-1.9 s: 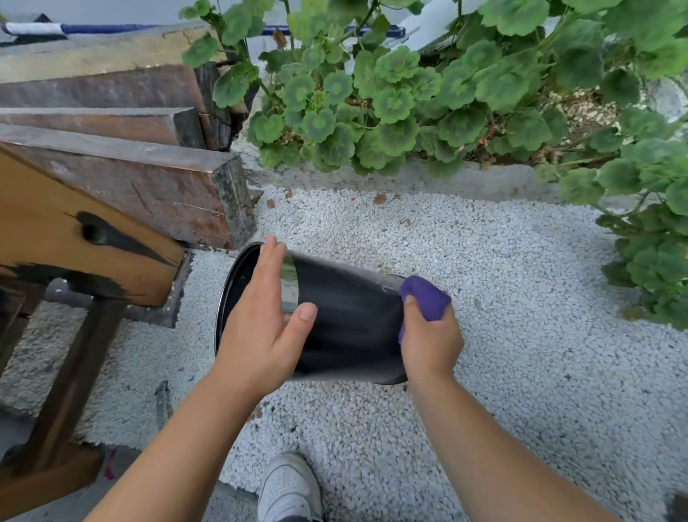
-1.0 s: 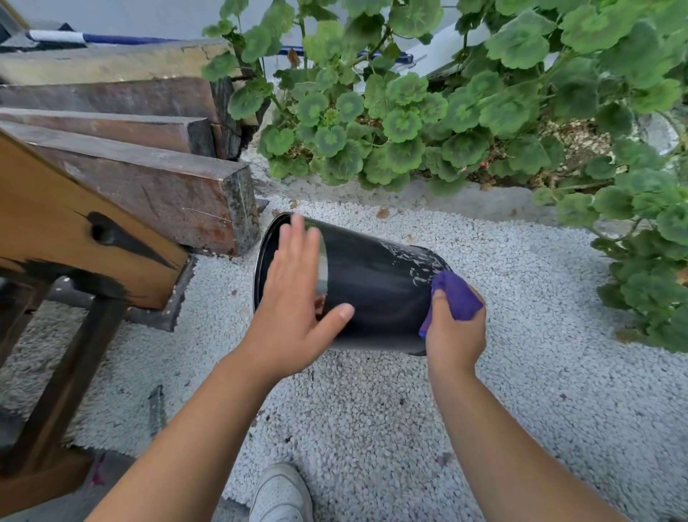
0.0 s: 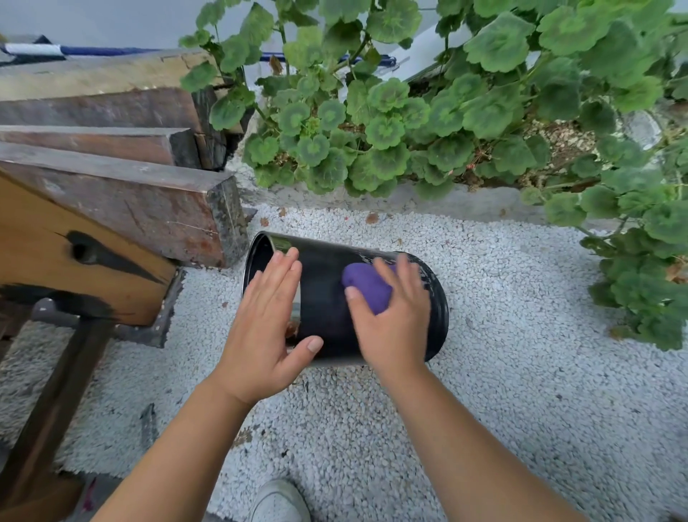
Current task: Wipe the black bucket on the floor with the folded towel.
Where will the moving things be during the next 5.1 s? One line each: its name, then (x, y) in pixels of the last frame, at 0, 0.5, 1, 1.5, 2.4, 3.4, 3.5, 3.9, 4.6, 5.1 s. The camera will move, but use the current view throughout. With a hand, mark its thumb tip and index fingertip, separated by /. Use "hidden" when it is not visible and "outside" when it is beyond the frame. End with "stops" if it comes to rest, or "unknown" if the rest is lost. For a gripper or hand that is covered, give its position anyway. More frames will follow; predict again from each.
black bucket with silver rim: (335, 301) (348, 299) (339, 304) (341, 325) (337, 312) (333, 321) (331, 319) (346, 320) (324, 331) (332, 335)
purple towel: (368, 285) (346, 288) (425, 292) (432, 342) (415, 322) (427, 322) (422, 323) (313, 320) (406, 311) (423, 340)
left hand: (321, 326)/(296, 261) (343, 333)/(317, 260) (327, 334)/(302, 267) (329, 305)/(283, 253) (338, 329)/(290, 265) (304, 313)/(280, 268) (305, 305)/(274, 260) (313, 325)/(279, 272) (273, 303)/(261, 273) (331, 352)/(284, 283)
right hand: (351, 287)/(375, 259) (331, 293)/(351, 266) (413, 295)/(431, 281) (412, 337)/(432, 325) (402, 321)/(436, 303) (416, 315)/(427, 304) (411, 318)/(428, 304) (297, 330)/(317, 295) (394, 309)/(411, 295) (414, 334)/(425, 320)

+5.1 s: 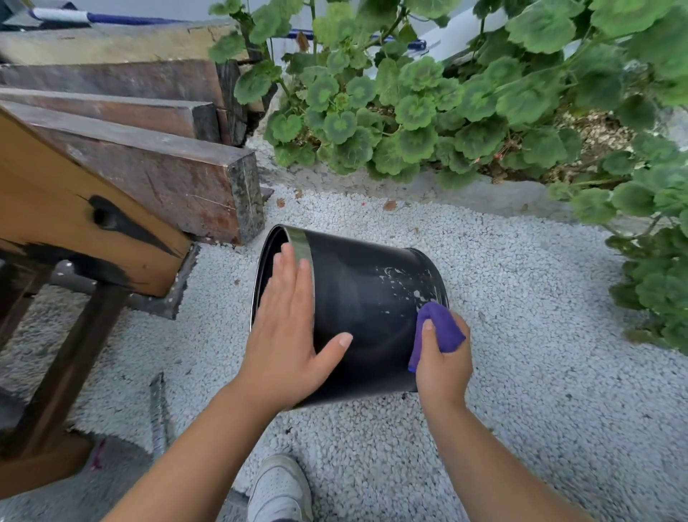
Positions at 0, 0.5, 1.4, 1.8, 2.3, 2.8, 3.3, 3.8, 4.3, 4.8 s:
black bucket with silver rim: (347, 315) (354, 309) (357, 305) (361, 306) (356, 306) (351, 307) (351, 309) (338, 246) (339, 247) (309, 232)
purple towel: (437, 328) (399, 301) (381, 276) (407, 261) (375, 260) (425, 252) (437, 258) (447, 228) (442, 217) (399, 172)
left hand: (348, 330)/(305, 258) (370, 329)/(334, 257) (397, 360)/(339, 246) (399, 361)/(342, 240) (385, 365)/(332, 243) (382, 349)/(319, 241) (345, 290)/(348, 287) (322, 292)/(350, 283) (274, 254)/(280, 243) (249, 255)/(251, 229)
right hand: (428, 322)/(440, 309) (381, 300)/(422, 273) (373, 283)/(387, 255) (398, 266)/(405, 255) (368, 268)/(378, 242) (414, 256)/(419, 256) (432, 260)/(431, 265) (432, 220)/(430, 216) (406, 240)/(428, 211) (379, 206)/(394, 167)

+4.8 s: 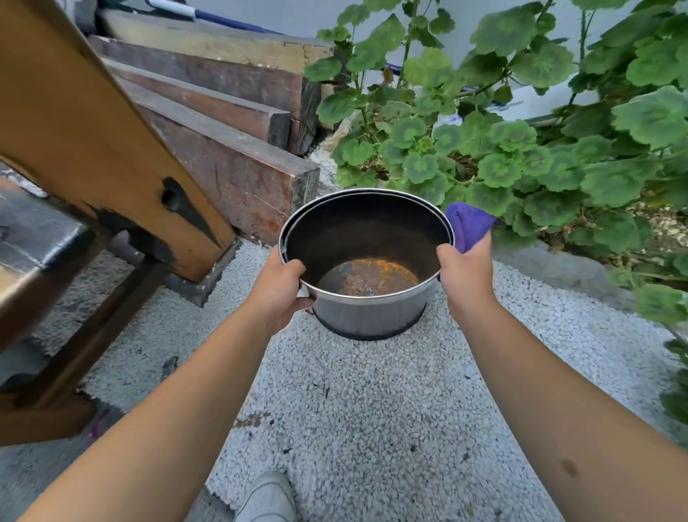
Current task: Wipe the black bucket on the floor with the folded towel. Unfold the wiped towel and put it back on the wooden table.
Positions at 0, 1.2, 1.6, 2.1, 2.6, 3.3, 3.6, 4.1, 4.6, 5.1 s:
purple towel: (469, 225) (460, 371) (421, 347) (423, 326) (442, 318) (469, 275) (640, 61) hidden hidden hidden
left hand: (301, 270)/(308, 245) (445, 363)/(455, 350) (400, 328)/(397, 296) (434, 315)/(438, 337) (384, 268)/(417, 277) (390, 230)/(411, 227) (424, 31)/outside unknown
right hand: (441, 253)/(463, 217) (454, 311)/(458, 302) (435, 326)/(421, 316) (412, 348)/(425, 332) (506, 287)/(477, 284) (554, 236)/(533, 225) outside unknown

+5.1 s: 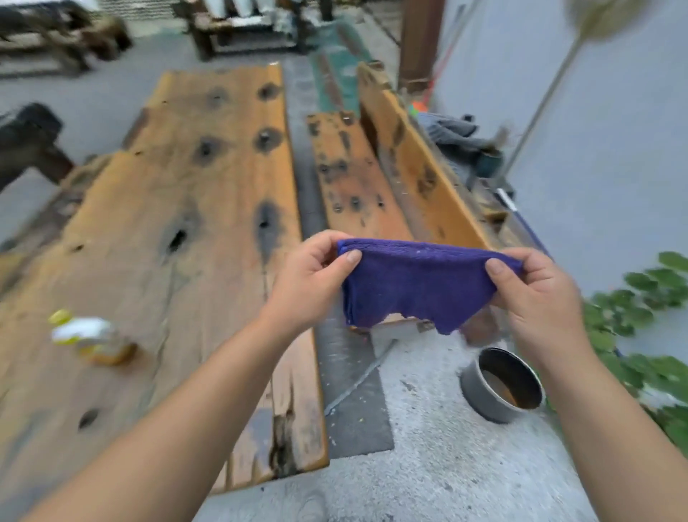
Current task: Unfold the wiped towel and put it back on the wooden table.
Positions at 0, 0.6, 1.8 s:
purple towel: (417, 284) (220, 280) (248, 266)
left hand: (355, 253)/(363, 250) (166, 269)/(167, 262) (221, 261)/(223, 256)
right hand: (493, 261)/(489, 257) (271, 254)/(265, 251) (274, 248)/(272, 246)

